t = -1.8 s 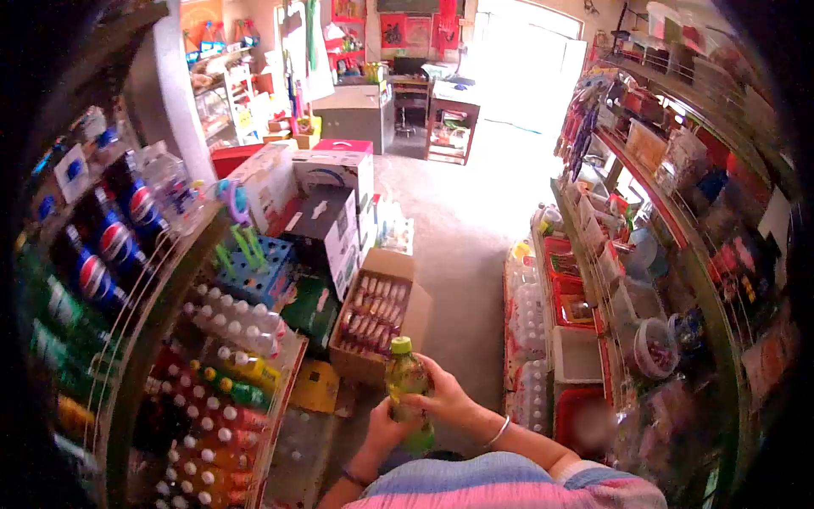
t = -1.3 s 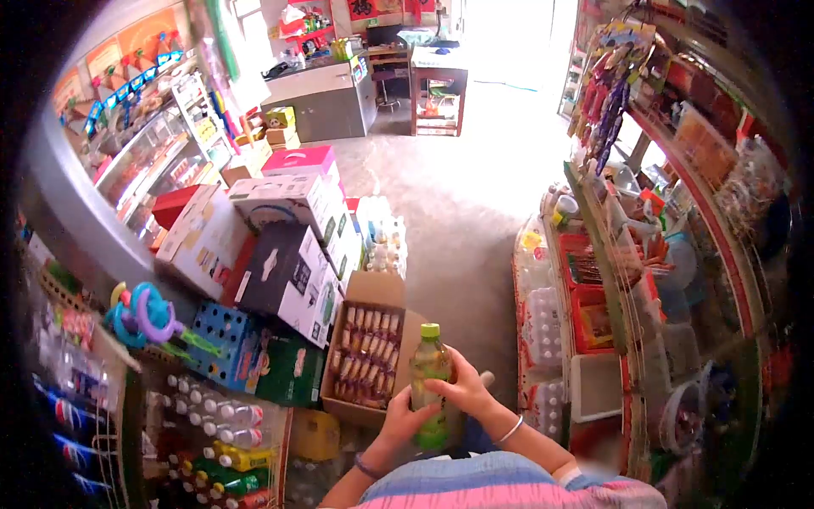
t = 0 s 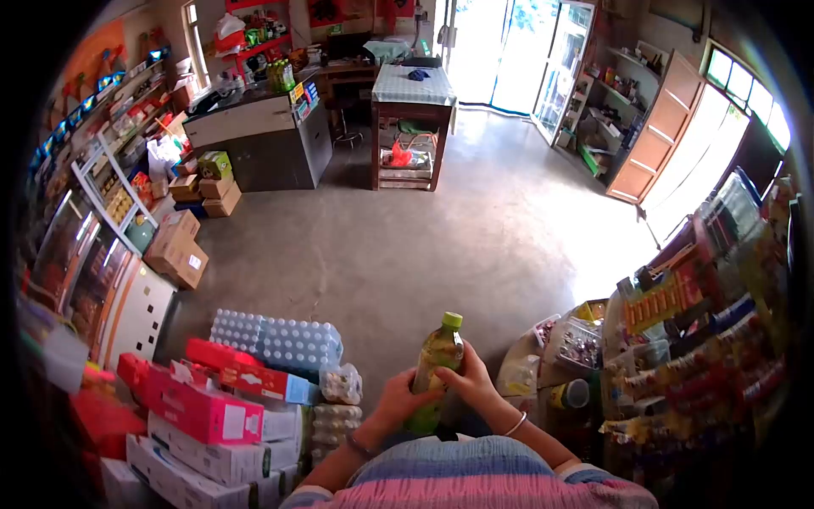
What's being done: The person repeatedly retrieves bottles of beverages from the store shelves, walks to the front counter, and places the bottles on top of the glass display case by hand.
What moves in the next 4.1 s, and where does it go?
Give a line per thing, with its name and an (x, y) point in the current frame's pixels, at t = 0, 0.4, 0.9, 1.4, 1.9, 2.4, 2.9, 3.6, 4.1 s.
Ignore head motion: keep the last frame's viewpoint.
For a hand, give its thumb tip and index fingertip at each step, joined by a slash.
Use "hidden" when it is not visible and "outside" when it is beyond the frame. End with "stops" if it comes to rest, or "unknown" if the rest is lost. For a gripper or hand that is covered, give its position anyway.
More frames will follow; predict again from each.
green tea bottle with green cap: (435, 372) (398, 275) (401, 172) (384, 115) (384, 93) (360, 87) (309, 71) (293, 73) (286, 76)
left hand: (439, 391)/(432, 376) (405, 277)/(399, 277) (405, 160)/(404, 165) (386, 109)/(386, 114) (388, 85)/(387, 88) (366, 84)/(357, 87) (299, 83)/(289, 82) (289, 88)/(280, 84) (308, 101)/(297, 99)
right hand: (435, 372)/(447, 339) (400, 256)/(404, 243) (403, 149)/(407, 147) (384, 102)/(390, 98) (385, 85)/(388, 82) (361, 78)/(360, 77) (306, 69)/(308, 65) (291, 72)/(293, 68) (322, 93)/(320, 92)

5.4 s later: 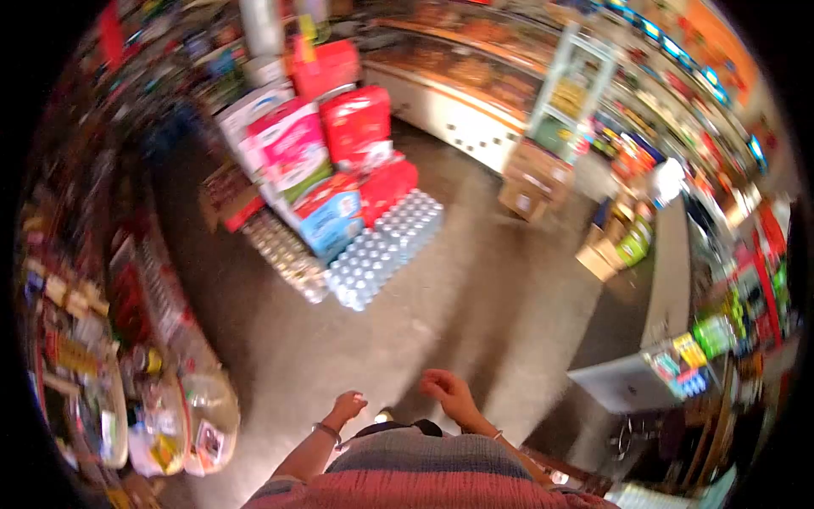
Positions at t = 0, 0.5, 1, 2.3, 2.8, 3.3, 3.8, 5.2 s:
left hand: (368, 404)/(364, 397) (291, 313)/(293, 297) (221, 252)/(223, 248) (137, 177)/(140, 176) (127, 164)/(129, 162) (132, 150)/(135, 150) (141, 129)/(142, 131) (165, 95)/(167, 95)
right hand: (428, 385)/(426, 374) (286, 315)/(280, 313) (223, 247)/(219, 253) (139, 172)/(139, 175) (129, 157)/(128, 160) (134, 145)/(133, 148) (141, 126)/(141, 127) (166, 94)/(166, 94)

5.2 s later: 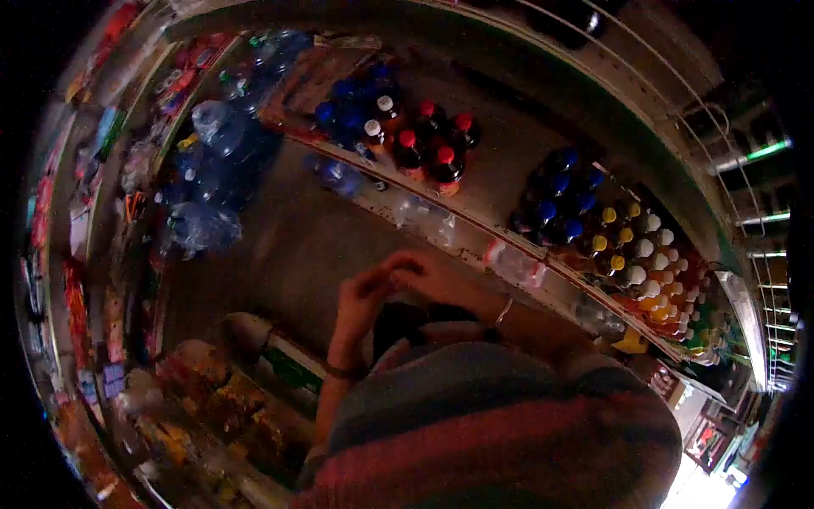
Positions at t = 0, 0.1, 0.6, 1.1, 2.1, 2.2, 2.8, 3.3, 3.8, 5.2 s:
dark tea bottle with red cap: (445, 169) (445, 169) (451, 172) (455, 173) (544, 379) (553, 394) (633, 444) (661, 459) (675, 472) (712, 460)
left hand: (388, 282)/(392, 269) (397, 258)/(401, 245) (424, 184)/(421, 162) (430, 200)/(430, 173) (541, 427)/(557, 406) (553, 432)/(562, 414) (641, 460)/(645, 449) (666, 474)/(671, 468) (677, 486)/(681, 480) (713, 469)/(716, 465)
right hand: (393, 277)/(385, 268) (405, 253)/(401, 244) (436, 163)/(443, 140) (436, 157)/(442, 140) (546, 434)/(574, 424) (558, 447)/(581, 440) (653, 465)/(657, 462) (673, 475)/(673, 472) (684, 487)/(684, 484) (717, 468)/(717, 466)

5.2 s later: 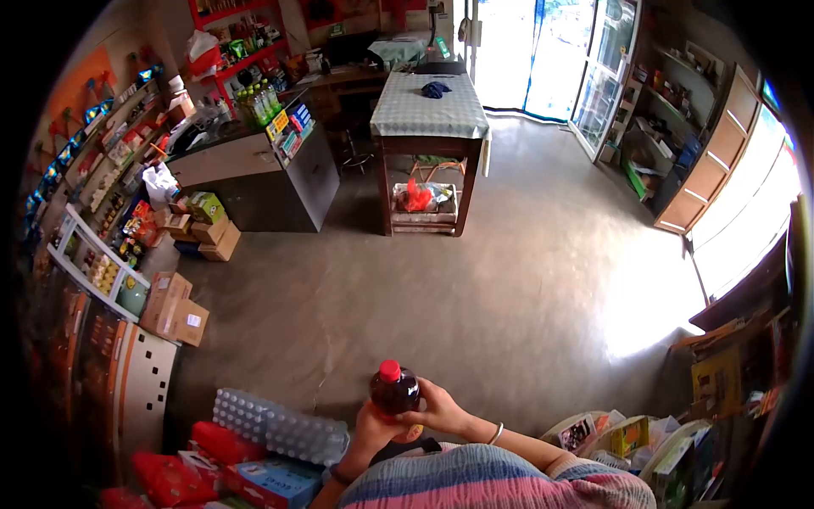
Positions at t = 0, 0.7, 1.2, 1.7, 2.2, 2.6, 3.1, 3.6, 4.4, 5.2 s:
dark tea bottle with red cap: (397, 398) (364, 199) (353, 135) (312, 97) (283, 83) (276, 85) (279, 87) (279, 87) (279, 87) hidden
left hand: (414, 421)/(400, 391) (370, 203)/(361, 190) (363, 135)/(352, 128) (315, 97)/(306, 94) (284, 85)/(274, 82) (281, 85)/(269, 84) (314, 104)/(312, 101) (351, 127)/(359, 126) (405, 228)/(407, 227) (447, 483)/(447, 489)
right hand: (400, 417)/(401, 381) (360, 198)/(365, 186) (355, 130)/(357, 122) (311, 96)/(313, 91) (281, 84)/(283, 80) (277, 85)/(281, 79) (312, 97)/(313, 100) (352, 132)/(356, 133) (403, 247)/(414, 250) (439, 486)/(452, 492)

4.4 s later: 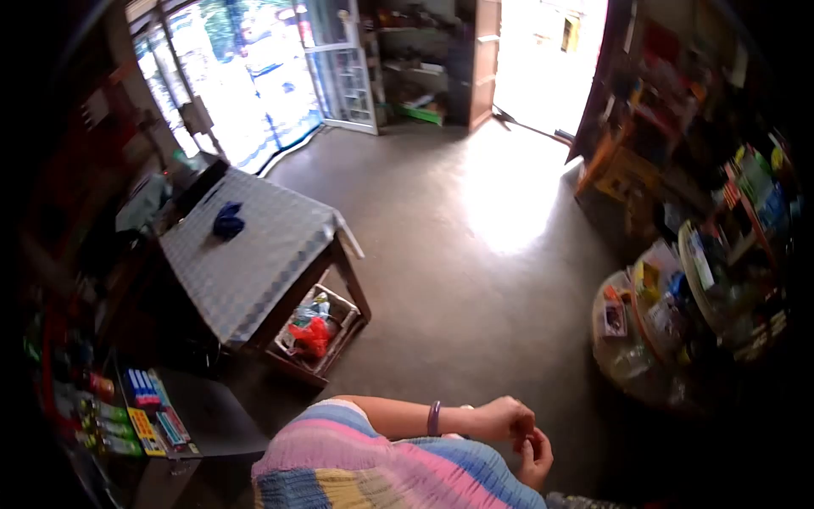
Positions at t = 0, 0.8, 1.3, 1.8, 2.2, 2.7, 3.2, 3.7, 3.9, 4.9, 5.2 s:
left hand: (521, 437)/(524, 435) (685, 437)/(687, 437) (718, 444)/(718, 444) (747, 443)/(747, 445) unknown
right hand: (525, 442)/(529, 430) (682, 442)/(685, 435) (720, 448)/(718, 445) (747, 446)/(745, 446) unknown

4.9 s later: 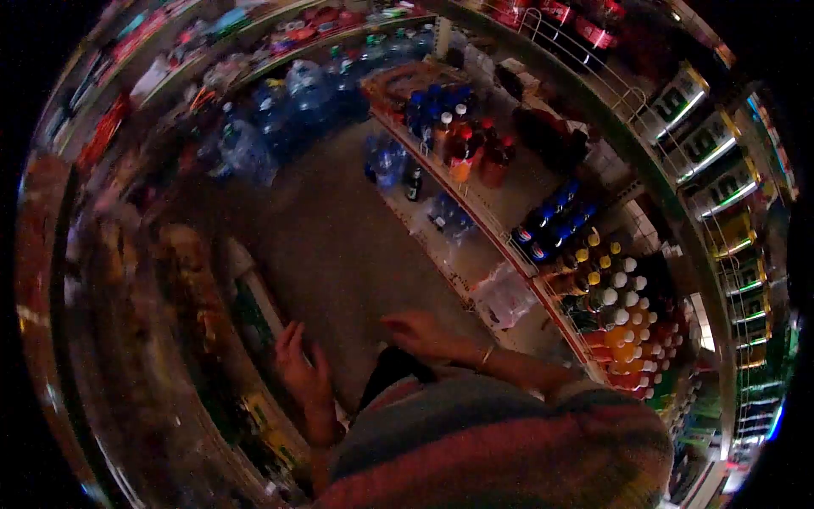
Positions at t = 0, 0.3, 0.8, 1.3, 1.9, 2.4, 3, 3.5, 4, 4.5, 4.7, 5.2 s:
dark tea bottle with red cap: (497, 160) (497, 160) (497, 160) (501, 159) (508, 158) (511, 289) (540, 489) outside outside outside hidden hidden
left hand: (316, 344)/(302, 326) (386, 225)/(392, 200) (486, 179)/(481, 162) (490, 179)/(495, 167) (481, 160)/(485, 166) (516, 277)/(519, 302) (537, 480)/(522, 487) outside outside outside outside unknown
right hand: (392, 334)/(385, 321) (438, 237)/(438, 228) (497, 156)/(501, 143) (490, 166)/(500, 161) (501, 157)/(506, 154) (511, 282)/(540, 283) (525, 493)/(553, 508) outside outside outside unknown

